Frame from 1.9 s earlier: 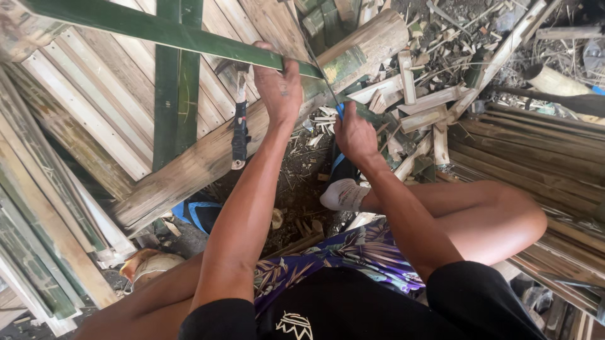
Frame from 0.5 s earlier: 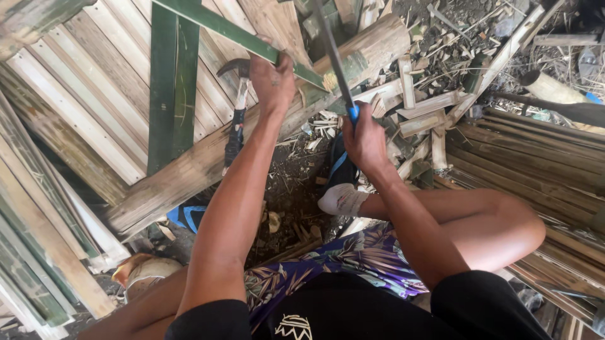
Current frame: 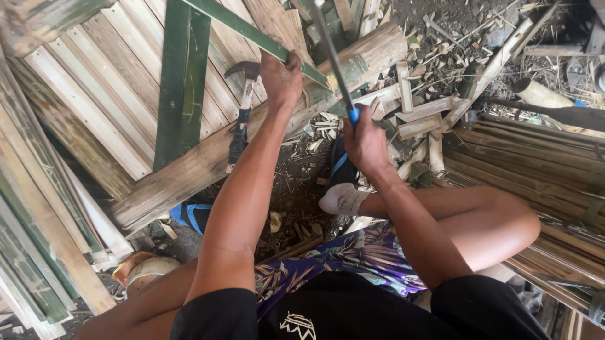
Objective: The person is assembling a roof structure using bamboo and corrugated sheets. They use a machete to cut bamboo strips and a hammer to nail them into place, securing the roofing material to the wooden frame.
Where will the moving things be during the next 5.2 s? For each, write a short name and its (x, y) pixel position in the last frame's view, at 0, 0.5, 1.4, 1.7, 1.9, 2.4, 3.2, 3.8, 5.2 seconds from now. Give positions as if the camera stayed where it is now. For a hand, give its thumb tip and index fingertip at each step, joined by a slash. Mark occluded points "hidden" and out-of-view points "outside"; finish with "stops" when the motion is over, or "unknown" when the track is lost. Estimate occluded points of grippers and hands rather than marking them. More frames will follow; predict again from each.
machete with blue handle: (335, 61) (322, 65) (335, 85) (339, 86) (338, 83) (311, 94) (255, 44) stops
claw hammer: (244, 111) (244, 111) (244, 111) (244, 111) (244, 111) (244, 111) (268, 129) (259, 128) (60, 259)
green bamboo strip: (244, 28) (219, 33) (155, 96) (161, 99) (158, 97) (162, 118) (149, 116) (129, 124) (129, 124)
left hand: (299, 56)/(286, 41) (295, 65)/(292, 53) (162, 138)/(143, 112) (178, 141)/(153, 114) (176, 146)/(152, 111) (178, 160)/(156, 116) (170, 164)/(143, 140) (79, 183)/(55, 167) outside
right hand: (349, 122)/(357, 114) (340, 122)/(353, 117) (354, 138)/(374, 123) (359, 136)/(373, 131) (360, 127)/(372, 123) (336, 117)/(337, 98) (265, 132)/(278, 111) (259, 127)/(264, 112) (93, 251)/(93, 243)

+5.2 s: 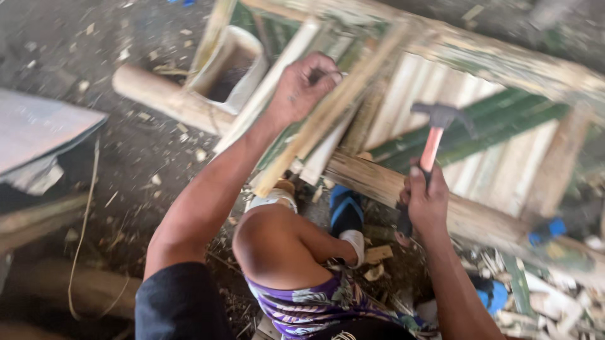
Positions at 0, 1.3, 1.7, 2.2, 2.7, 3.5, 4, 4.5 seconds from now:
claw hammer: (427, 161) outside outside outside outside outside outside outside
green bamboo strip: (442, 127) (479, 136) (480, 134) (477, 134) (473, 136) (476, 136) (480, 132) (477, 136)
left hand: (334, 79)/(331, 77) (588, 90)/(592, 81) (595, 96)/(599, 92) (591, 94)/(601, 89) (586, 98)/(597, 93) (570, 93)/(583, 82) (563, 91)/(591, 73) (556, 92)/(586, 74)
right hand: (415, 169)/(413, 164) (604, 164)/outside outside outside outside outside outside outside

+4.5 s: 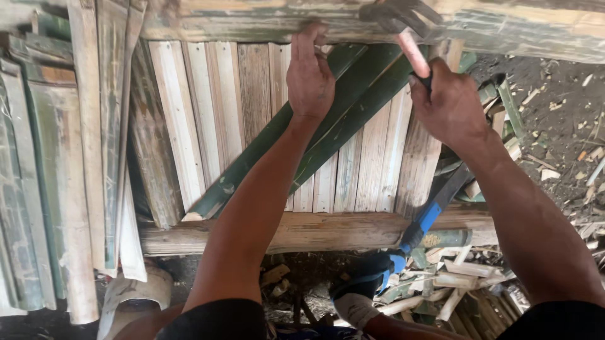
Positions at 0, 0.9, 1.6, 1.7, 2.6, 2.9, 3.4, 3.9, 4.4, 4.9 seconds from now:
claw hammer: (416, 59) (387, 103) (384, 100) (380, 102) (402, 120) (384, 118) (254, 259) (239, 237) (234, 231) (236, 229)
left hand: (312, 55)/(322, 26) (325, 59)/(322, 53) (341, 54)/(339, 47) (341, 54)/(340, 49) (307, 66)/(314, 39) (280, 136)/(283, 116) (194, 236)/(179, 220) (54, 243)/(47, 239) outside unknown
right hand: (416, 81)/(428, 80) (379, 118)/(372, 116) (381, 127)/(390, 110) (379, 129)/(393, 107) (378, 116)/(387, 105) (381, 150)/(386, 139) (262, 280)/(265, 268) (250, 258)/(257, 247) (239, 252)/(248, 242) (242, 247)/(249, 238)

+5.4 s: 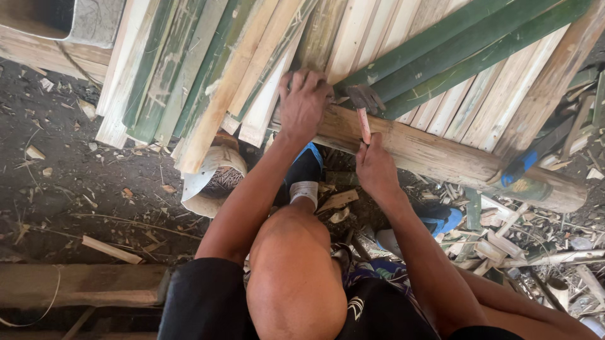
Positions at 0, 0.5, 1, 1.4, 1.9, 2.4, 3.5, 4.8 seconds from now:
claw hammer: (365, 127) (365, 119) (377, 113) (380, 110) (387, 114) (380, 101) (488, 111) (488, 132)
green bamboo strip: (213, 61) (213, 61) (213, 61) (213, 61) (213, 61) (213, 61) (213, 61) (220, 16)
left hand: (328, 99)/(329, 92) (326, 99)/(324, 94) (327, 96)/(325, 93) (327, 94)/(324, 89) (324, 92)/(332, 78) (359, 74)/(389, 9) (255, 81)/(238, 50) outside
right hand: (361, 146)/(371, 142) (361, 154)/(368, 114) (368, 149)/(380, 110) (370, 145)/(382, 106) (377, 148)/(387, 108) (373, 143)/(377, 105) (465, 130)/(497, 105) (458, 144)/(488, 122)

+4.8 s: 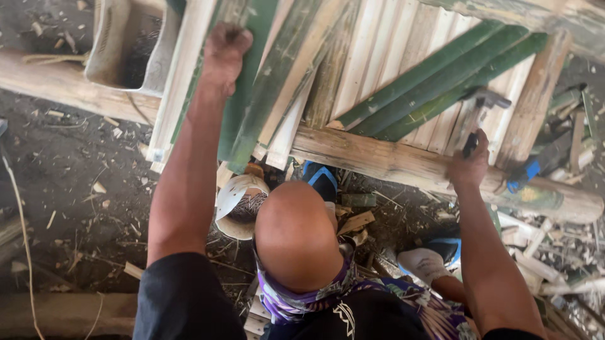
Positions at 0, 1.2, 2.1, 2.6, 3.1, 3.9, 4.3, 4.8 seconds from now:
machete with blue handle: (541, 162) (541, 162) (571, 199) outside (603, 190) (540, 167) (552, 182) (514, 180)
claw hammer: (475, 130) (511, 130) (507, 123) stops
green bamboo strip: (246, 61) (412, 103) (466, 100) (463, 106) (460, 111) (450, 116) (401, 69) (389, 81)
left hand: (250, 32)/(245, 31) (322, 66)/(328, 36) (435, 100)/(446, 87) (485, 106)/(490, 113) (477, 109)/(483, 117) (467, 122)/(473, 117) (392, 79)/(398, 59) (400, 83)/(401, 61)
right hand: (460, 151)/(482, 129) (489, 152)/(517, 134) (569, 218)/(556, 212) (592, 248)/outside (574, 224)/(590, 223) (510, 210)/(518, 214) (506, 215)/(524, 223) (460, 226)/(465, 225)

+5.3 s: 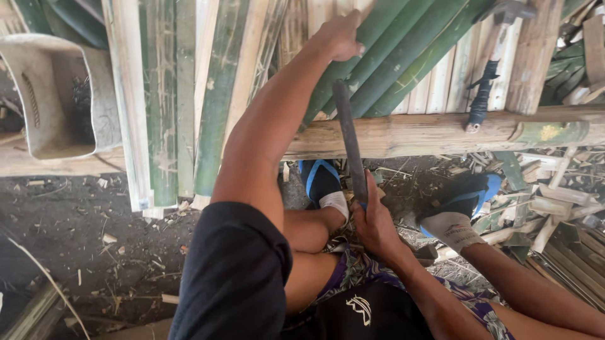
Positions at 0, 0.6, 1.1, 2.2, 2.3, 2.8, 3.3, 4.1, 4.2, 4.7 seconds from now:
machete with blue handle: (351, 142) (327, 148) (327, 146) outside outside (569, 127) outside (571, 142) (557, 118) (551, 105)
green bamboo strip: (354, 52) (355, 44) (361, 36) (485, 143) (483, 160) (474, 178) (483, 175) (482, 176) (480, 175) (475, 175)
left hand: (361, 51)/(353, 20) (359, 49)/(354, 16) (360, 50)/(353, 15) (493, 148)/(515, 115) (496, 163)/(505, 131) (496, 173)/(488, 155) (502, 174)/(495, 156) (499, 174)/(493, 154) (497, 175)/(490, 155) (491, 175)/(487, 148)
right hand: (357, 206)/(371, 174) (335, 209)/(343, 185) (336, 209)/(346, 195) (540, 207)/(545, 208) (538, 202)/(548, 202) (539, 174)/(553, 173) (594, 192)/outside (547, 178)/(554, 177) (525, 169)/(539, 168) (520, 166)/(536, 166)

